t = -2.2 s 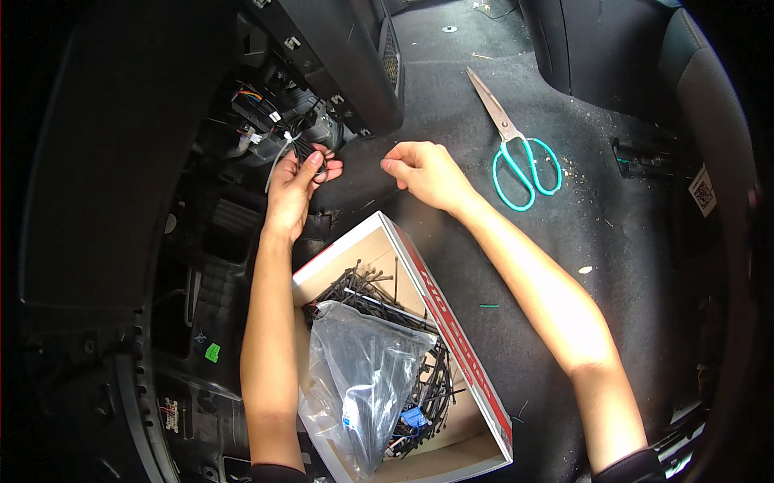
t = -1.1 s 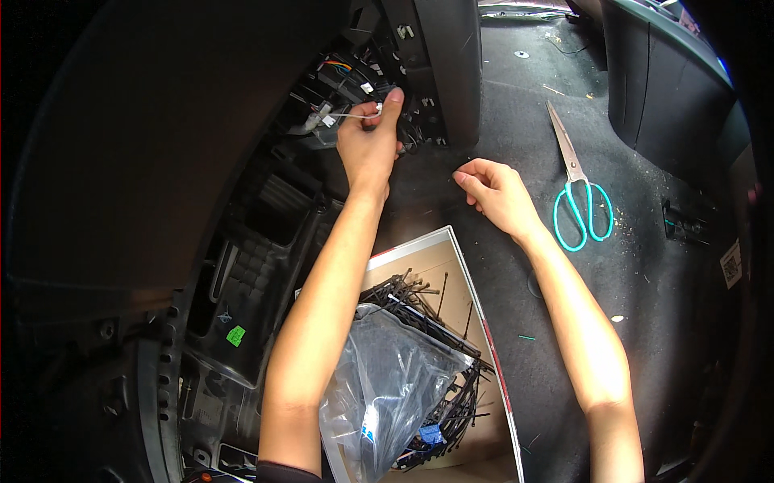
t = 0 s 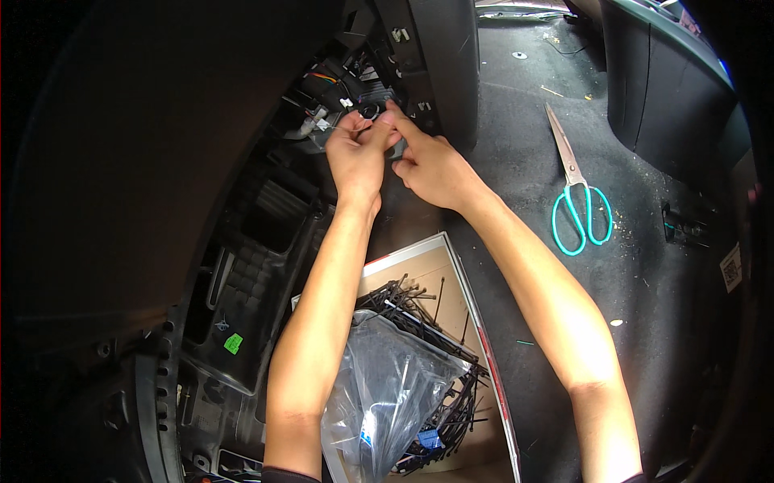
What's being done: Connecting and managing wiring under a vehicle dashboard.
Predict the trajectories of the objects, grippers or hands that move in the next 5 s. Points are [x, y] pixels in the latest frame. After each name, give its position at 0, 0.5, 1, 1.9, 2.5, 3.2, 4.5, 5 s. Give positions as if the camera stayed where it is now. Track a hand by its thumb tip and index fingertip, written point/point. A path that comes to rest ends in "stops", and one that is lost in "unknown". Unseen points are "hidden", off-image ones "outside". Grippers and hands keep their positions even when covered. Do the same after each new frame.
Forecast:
teal-handled scissors: [574, 179] [574, 179] [572, 175] [480, 202] [439, 185] [525, 165] [571, 174] [571, 174]
coiled black cable bundle: [382, 126] [391, 131] [385, 135] [385, 135] [385, 135] [385, 135] [379, 141] [394, 146]
white zip tie: [360, 118] [349, 130] [360, 130] [368, 127] [362, 127] [365, 123] [364, 128] [376, 124]
left hand: [386, 116]/[374, 115] [377, 118]/[364, 123] [321, 131]/[327, 131] [353, 140]/[360, 142] [350, 139]/[357, 140] [370, 182]/[379, 181] [403, 141]/[406, 146] [376, 134]/[413, 131]
right hand: [405, 163]/[393, 111] [435, 187]/[429, 148] [548, 217]/[570, 183] [467, 221]/[497, 228] [414, 194]/[438, 196] [492, 191]/[516, 130] [423, 320]/[426, 322] [405, 312]/[410, 314]

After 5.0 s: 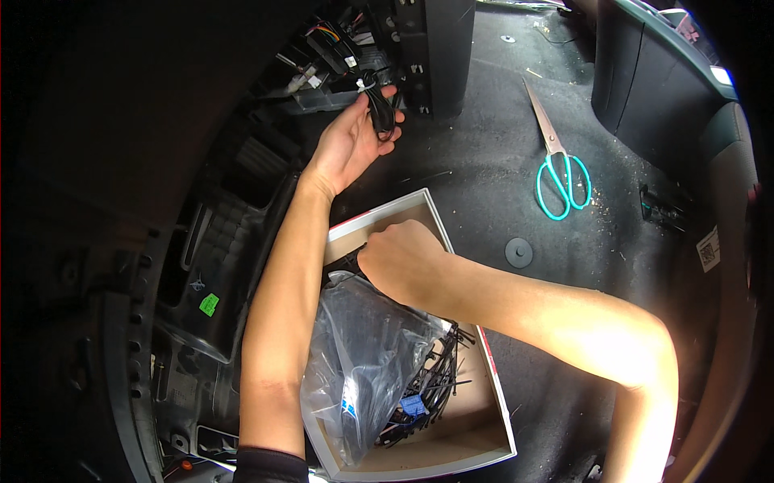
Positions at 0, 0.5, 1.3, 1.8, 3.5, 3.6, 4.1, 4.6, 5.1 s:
coiled black cable bundle: [379, 106] [369, 113] [367, 115] [365, 114] [354, 97] hidden hidden hidden [353, 101]
white zip tie: hidden hidden [438, 104] [398, 117] [339, 114] [339, 113] [336, 115] [340, 114] [351, 102]
left hand: [362, 94]/[398, 95] [371, 99]/[386, 105] [358, 107]/[377, 109] [355, 112]/[364, 111] [354, 116]/[357, 109] [352, 117]/[357, 110] [346, 117]/[350, 111] [346, 114]/[347, 107] [348, 109]/[348, 105]
right hand: [383, 271]/[387, 274] [393, 270]/[396, 270] [439, 107]/[437, 107] [390, 119]/[390, 118] [353, 117]/[348, 107] [350, 117]/[346, 106] [347, 117]/[344, 109] [355, 115]/[352, 105] [366, 108]/[364, 103]

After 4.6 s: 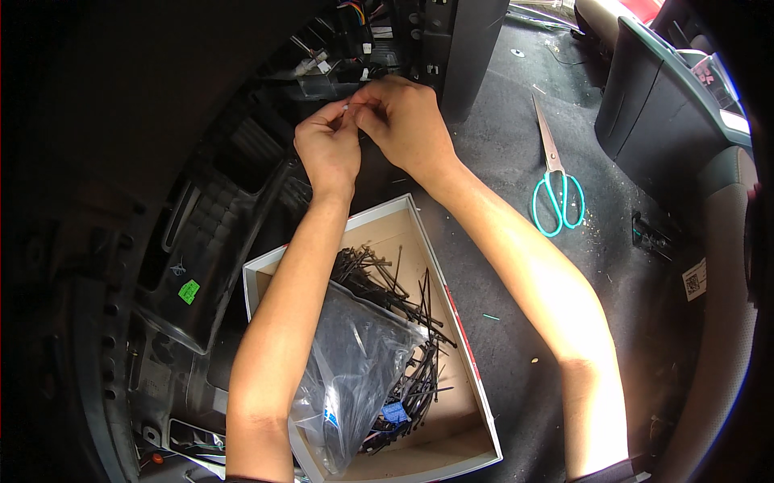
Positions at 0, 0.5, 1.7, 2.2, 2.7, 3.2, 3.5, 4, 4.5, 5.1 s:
coiled black cable bundle: hidden [362, 96] [361, 106] [365, 102] [369, 98] [367, 96] [370, 103] [374, 102] [376, 109] [385, 117]
white zip tie: [365, 75] [364, 74] [361, 82] [365, 80] [367, 80] [368, 80] [370, 83] [372, 80] [377, 85] [381, 80]
white zip tie: [346, 107] [359, 97] [362, 120] hidden hidden hidden [375, 120] [388, 115] [401, 120] [415, 126]
left hand: [351, 109]/[354, 102] [355, 104]/[355, 100] [354, 119]/[350, 113] [348, 119]/[348, 115] [357, 116]/[355, 116] [386, 127]/[371, 113] [388, 126]/[389, 114] [388, 123]/[393, 107] [375, 130]/[381, 116] [384, 119]/[384, 112]
right hand: [363, 110]/[361, 100] [374, 105]/[373, 100] [373, 120]/[373, 113] [347, 117]/[377, 122] [331, 162]/[334, 159] [348, 121]/[385, 132] [398, 126]/[395, 122] [419, 119]/[409, 119] [385, 144]/[380, 145] [543, 202]/[551, 167]

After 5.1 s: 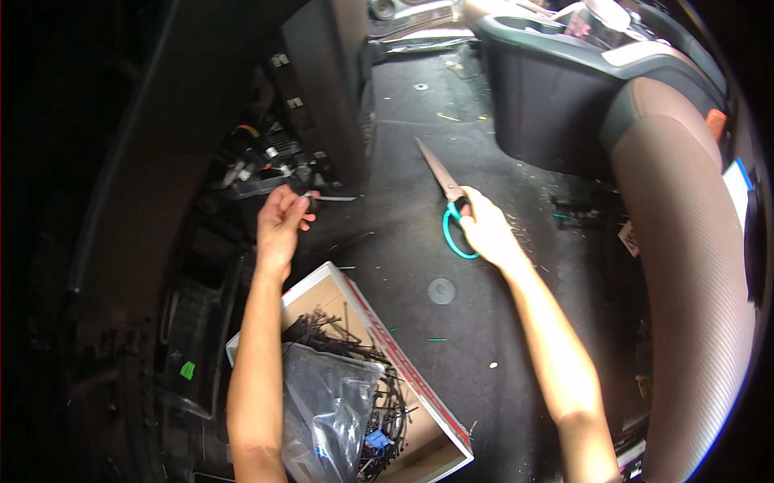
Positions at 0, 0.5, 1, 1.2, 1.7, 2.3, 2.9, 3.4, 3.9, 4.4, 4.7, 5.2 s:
teal-handled scissors: [456, 196] [394, 246] [368, 252] [355, 238] [359, 248] [454, 184] [452, 182] [451, 182] [452, 182] [449, 177] stops
coiled black cable bundle: [305, 197] [305, 184] [304, 180] [305, 179] [301, 180] [296, 174] [299, 165] [302, 178] [304, 169] [303, 175] stops
white zip tie: [292, 168] [292, 165] [288, 167] [290, 167] [286, 167] [283, 162] [276, 147] hidden hidden hidden hidden hidden
white zip tie: [329, 198] [329, 179] [330, 173] [324, 168] [328, 172] hidden hidden hidden hidden hidden hidden hidden
left hand: [302, 201]/[302, 194] [310, 191]/[307, 190] [311, 189]/[310, 196] [311, 191]/[311, 199] [307, 191]/[309, 198] [311, 171]/[304, 193] [302, 151]/[283, 151] [304, 147]/[292, 140] [298, 157]/[291, 156] [300, 197]/[295, 183] [303, 203]/[299, 197] [310, 204]/[300, 198]
right hand: [464, 221]/[463, 187] [381, 267]/[400, 243] [348, 261]/[377, 247] [339, 253]/[361, 235] [342, 260]/[364, 240] [428, 201]/[469, 181] [422, 198]/[468, 178] [426, 202]/[469, 179] [426, 204]/[468, 178] [431, 210]/[457, 176] [450, 196]/[467, 174] [464, 189]/[470, 183]

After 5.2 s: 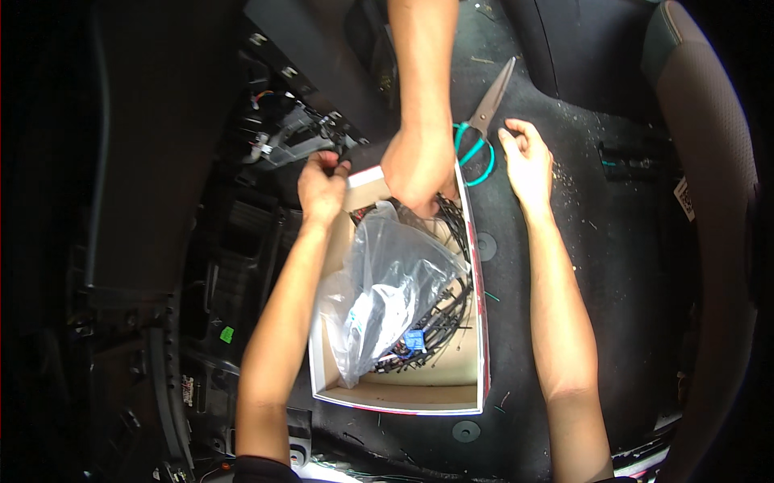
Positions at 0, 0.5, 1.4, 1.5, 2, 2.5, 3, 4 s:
coiled black cable bundle: [337, 139] [335, 139] [329, 134] [324, 132] [315, 131] [310, 112] [316, 106] hidden
left hand: [344, 166]/[334, 162] [345, 169]/[334, 153] [340, 155]/[322, 159] [342, 151]/[320, 154] [339, 142]/[314, 120] [330, 110]/[309, 107] [331, 114]/[316, 105] [255, 227]/[262, 198]
right hand: [502, 137]/[509, 130] [501, 136]/[509, 129] [503, 136]/[510, 130] [501, 136]/[508, 130] [503, 137]/[507, 136] [501, 135]/[503, 137] [500, 138]/[505, 140] [526, 210]/[535, 202]

